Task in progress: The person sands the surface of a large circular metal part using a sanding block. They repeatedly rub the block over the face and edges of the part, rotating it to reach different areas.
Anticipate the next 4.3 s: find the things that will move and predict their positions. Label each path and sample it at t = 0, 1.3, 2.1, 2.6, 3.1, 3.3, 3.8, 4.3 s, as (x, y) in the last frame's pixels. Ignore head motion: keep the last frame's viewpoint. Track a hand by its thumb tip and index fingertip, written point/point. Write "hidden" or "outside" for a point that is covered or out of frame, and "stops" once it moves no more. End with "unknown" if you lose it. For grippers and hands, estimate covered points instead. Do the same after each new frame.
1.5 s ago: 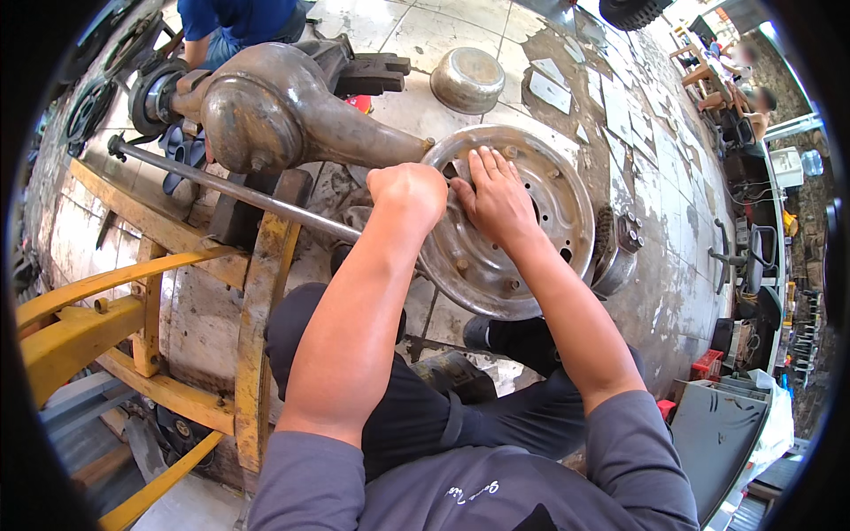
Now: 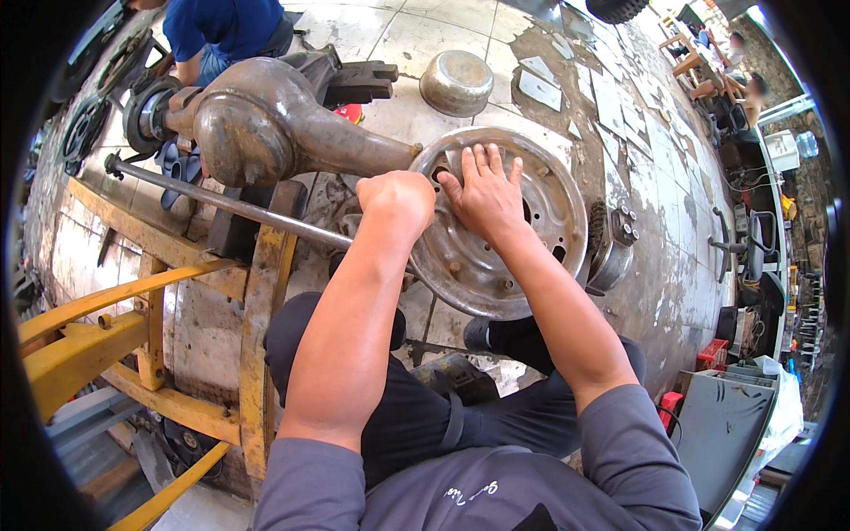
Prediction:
piece of sandpaper: (460, 165) (460, 164) (459, 174) (446, 168) (448, 177) (445, 171) (444, 175) hidden
right hand: (443, 177)/(472, 150) (446, 178)/(472, 153) (438, 188)/(469, 153) (430, 183)/(458, 153) (435, 193)/(458, 157) (433, 191)/(457, 158) (433, 190)/(456, 158) (436, 176)/(440, 157)

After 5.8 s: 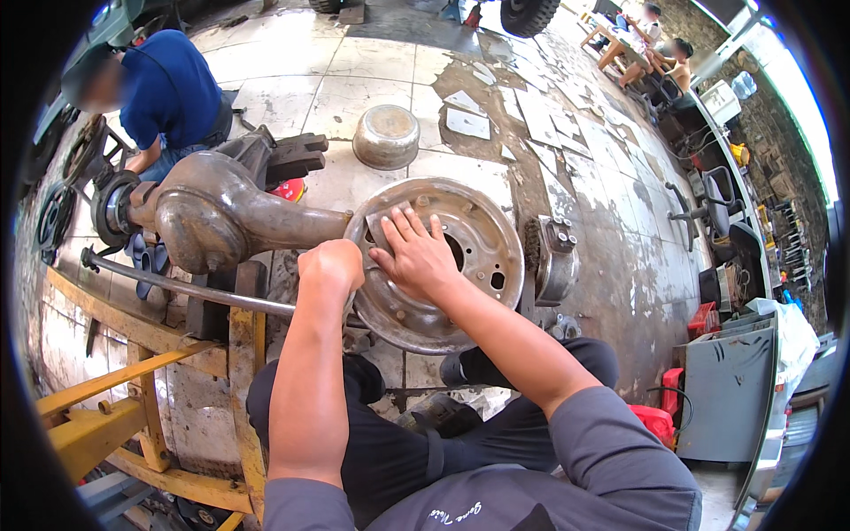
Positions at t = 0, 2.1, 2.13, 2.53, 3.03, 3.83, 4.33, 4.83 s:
right hand: (373, 250)/(391, 214) (378, 260)/(410, 221) (378, 257)/(412, 220) (378, 244)/(398, 209) (385, 245)/(405, 212) stops

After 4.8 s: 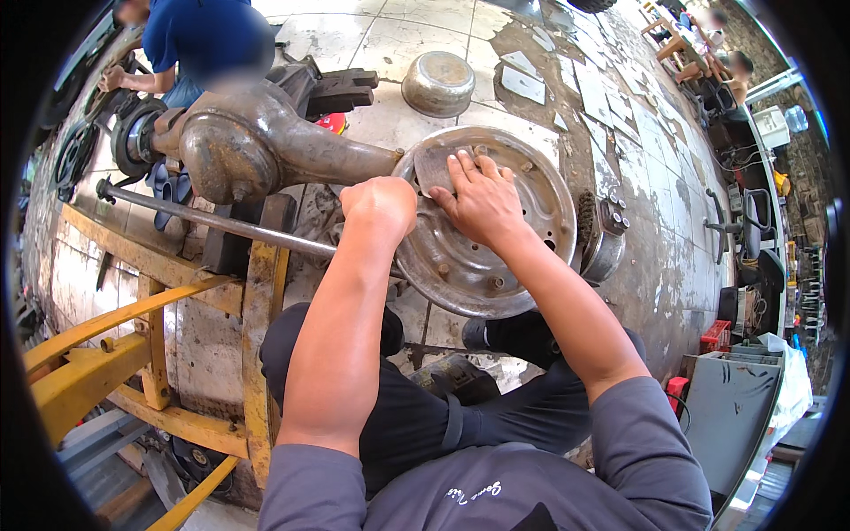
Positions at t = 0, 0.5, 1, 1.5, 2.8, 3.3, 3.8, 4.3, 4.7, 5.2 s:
piece of sandpaper: (437, 165) (429, 159) (438, 171) (432, 163) (442, 178) (434, 163) (447, 193) (439, 200) (533, 188) (570, 198)
dirty gray rag: hidden hidden hidden hidden hidden hidden (388, 249) (386, 203) (401, 173) (442, 131)
left hand: (387, 221)/(387, 217) (386, 224)/(388, 218) (388, 220)/(386, 215) (389, 220)/(388, 214) (386, 223)/(387, 219) (386, 222)/(386, 217) (382, 220)/(382, 217) (391, 145)/(381, 131) (418, 127)/(411, 110) (441, 157)/(439, 153)
right hand: (433, 190)/(455, 157) (422, 187)/(449, 152) (429, 198)/(455, 160) (424, 189)/(453, 154) (432, 205)/(459, 166) (423, 190)/(455, 155) (444, 219)/(467, 180) (432, 237)/(447, 192) (536, 197)/(531, 184) (581, 221)/(574, 207)

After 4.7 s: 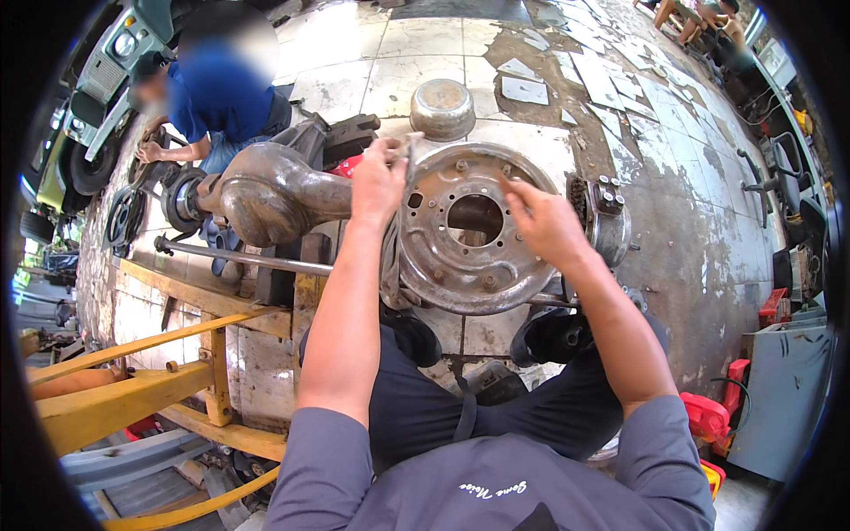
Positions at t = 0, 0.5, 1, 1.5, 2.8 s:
round metal brake backing plate: (474, 226) (474, 228) (477, 226) (476, 226) (456, 229)
piece of sandpaper: (510, 189) (539, 190) (543, 183) (545, 184) (529, 192)
dirty gray rag: (398, 199) (433, 155) (434, 158) (405, 180) (400, 189)
left hand: (404, 158)/(396, 144) (435, 178)/(435, 175) (443, 178)/(436, 174) (406, 196)/(403, 195) (402, 193)/(398, 190)
right hand: (512, 196)/(510, 185) (552, 208)/(548, 197) (554, 205)/(550, 200) (556, 209)/(552, 203) (542, 210)/(542, 216)

